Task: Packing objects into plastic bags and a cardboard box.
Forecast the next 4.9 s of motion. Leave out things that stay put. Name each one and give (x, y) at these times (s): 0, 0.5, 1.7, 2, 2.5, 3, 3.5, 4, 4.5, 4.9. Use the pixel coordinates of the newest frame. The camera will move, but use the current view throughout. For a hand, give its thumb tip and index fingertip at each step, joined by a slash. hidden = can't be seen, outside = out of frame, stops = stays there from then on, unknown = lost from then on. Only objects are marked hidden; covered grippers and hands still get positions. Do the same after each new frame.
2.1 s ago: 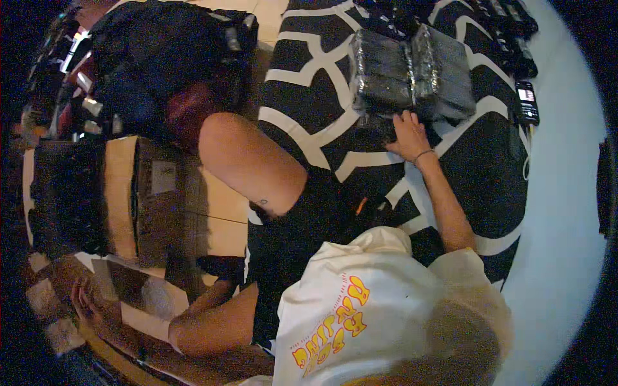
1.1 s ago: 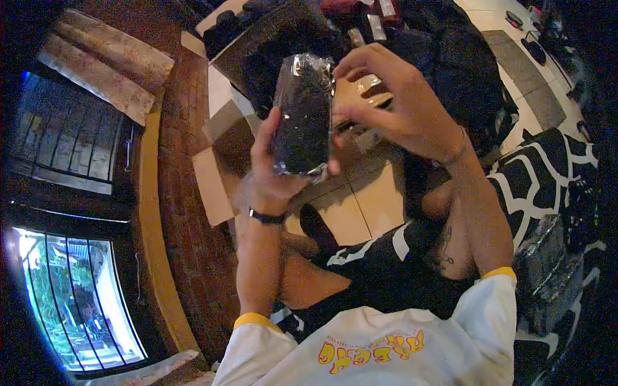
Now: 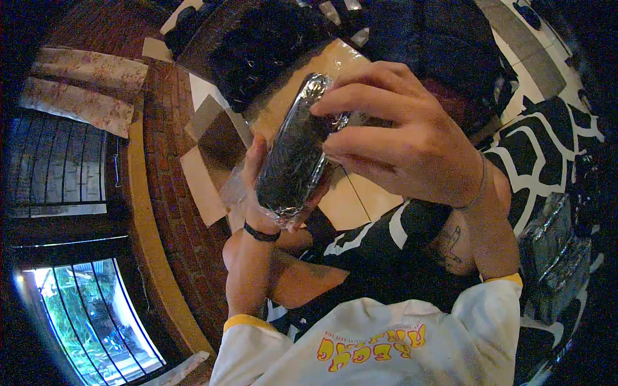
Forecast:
black rolled fabric item: (295, 152) (299, 150) (337, 168) (333, 126) (267, 109) (269, 113) (256, 110) (327, 166) (342, 161) (303, 83)
clear plastic bag: (297, 149) (301, 147) (342, 157) (368, 106) (311, 88) (300, 106) (286, 97) (303, 161) (263, 48) (392, 111)
left hand: (238, 131)/(310, 128) (244, 132)/(310, 127) (330, 204)/(337, 145) (306, 165)/(303, 118) (213, 118)/(238, 101) (217, 123)/(232, 104) (208, 109)/(223, 101) (255, 113)/(256, 109) (148, 100)/(156, 82) (308, 106)/(324, 99)
right hand: (348, 151)/(342, 141) (350, 154)/(343, 142) (386, 93)/(388, 76) (425, 32)/(427, 39) (465, 2)/(454, 11) (365, 74)/(372, 70) (353, 48)/(351, 54) (372, 151)/(341, 155) (363, 154)/(336, 154) (346, 106)/(327, 97)

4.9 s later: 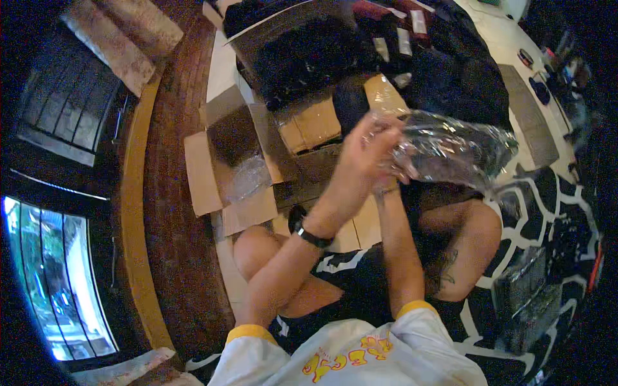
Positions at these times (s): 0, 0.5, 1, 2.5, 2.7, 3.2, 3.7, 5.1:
black rolled fabric item: (351, 104) (290, 54) (284, 48) hidden hidden hidden hidden hidden
clear plastic bag: (450, 151) (388, 120) (389, 115) (351, 61) (363, 63) (370, 68) (378, 70) (377, 83)
left hand: (387, 126)/(396, 125) (328, 112)/(341, 106) (316, 109)/(333, 99) (348, 125)/(344, 122) (345, 122)/(339, 123) (325, 117)/(327, 113) (333, 120)/(341, 127) (348, 130)/(348, 130)
right hand: (385, 136)/(368, 123) (293, 37)/(307, 35) (287, 22)/(300, 26) (381, 127)/(375, 128) (385, 122)/(377, 125) (394, 117)/(384, 113) (410, 107)/(398, 98) (399, 114)/(387, 100)

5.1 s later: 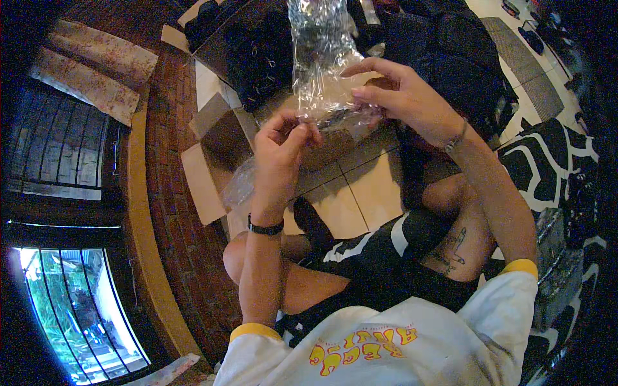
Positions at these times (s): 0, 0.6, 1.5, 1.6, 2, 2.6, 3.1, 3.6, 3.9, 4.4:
clear plastic bag: (326, 64) (343, 57) (337, 65) (338, 63) (317, 103) (328, 106) (332, 108) (314, 125) (329, 125) (343, 125)
left hand: (308, 121)/(310, 120) (302, 115)/(310, 126) (283, 114)/(289, 121) (289, 115)/(296, 120) (279, 106)/(297, 108) (296, 108)/(300, 118) (299, 109)/(307, 111) (280, 107)/(294, 110) (300, 111)/(310, 110) (290, 106)/(317, 111)
right hand: (355, 91)/(344, 79) (374, 69)/(362, 54) (362, 116)/(344, 66) (364, 121)/(343, 66) (368, 179)/(328, 133) (344, 88)/(341, 89) (348, 87)/(349, 94) (339, 103)/(336, 109) (350, 73)/(346, 83) (354, 71)/(359, 79)

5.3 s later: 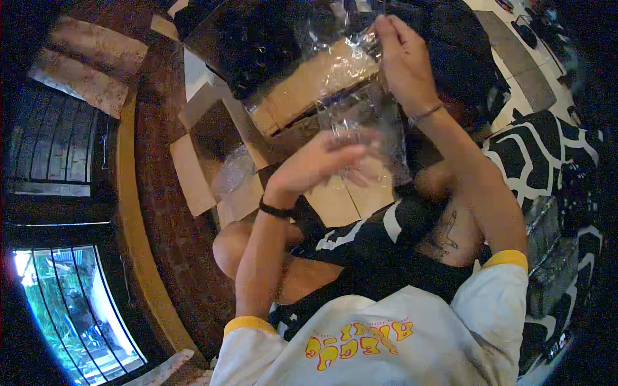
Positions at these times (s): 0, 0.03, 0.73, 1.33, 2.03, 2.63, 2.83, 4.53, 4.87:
clear plastic bag: (355, 95) (357, 95) (387, 81) (339, 126) (331, 141) (333, 158) (333, 156) (368, 60) (326, 101)
left hand: (349, 126)/(366, 126) (359, 137)/(374, 137) (368, 156)/(373, 150) (295, 89)/(314, 93) (277, 95)/(296, 85) (273, 107)/(278, 105) (280, 100)/(278, 87) (340, 54)/(324, 19) (237, 78)/(286, 39)
right hand: (375, 22)/(369, 37) (381, 19)/(373, 36) (408, 3)/(409, 22) (353, 40)/(350, 58) (344, 74)/(319, 68) (350, 85)/(338, 92) (341, 104)/(328, 87) (336, 59)/(345, 20) (383, 21)/(369, 17)

